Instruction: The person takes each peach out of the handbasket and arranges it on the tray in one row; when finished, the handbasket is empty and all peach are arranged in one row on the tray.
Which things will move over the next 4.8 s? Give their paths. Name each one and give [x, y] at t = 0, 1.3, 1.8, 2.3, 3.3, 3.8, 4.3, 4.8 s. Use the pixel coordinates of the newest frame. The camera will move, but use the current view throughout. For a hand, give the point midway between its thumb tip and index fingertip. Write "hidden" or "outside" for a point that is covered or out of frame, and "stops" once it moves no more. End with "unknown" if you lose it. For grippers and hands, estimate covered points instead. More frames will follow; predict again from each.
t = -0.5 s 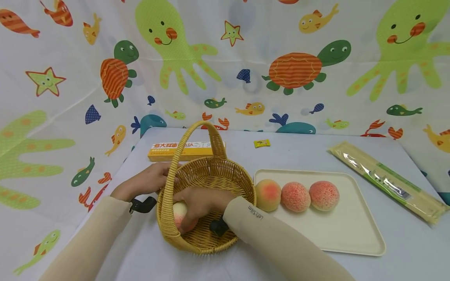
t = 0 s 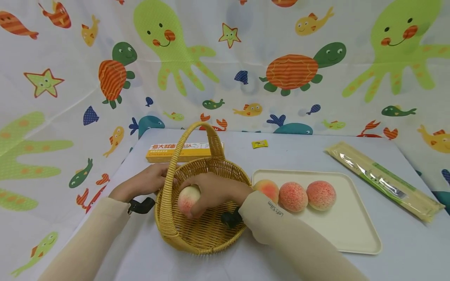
pink and cream peach: [190, 201] [266, 182] [300, 179] [334, 180] [352, 190] [351, 195] stops
right hand: [180, 206] [258, 179] [294, 174] [329, 174] [352, 183] [351, 189] stops

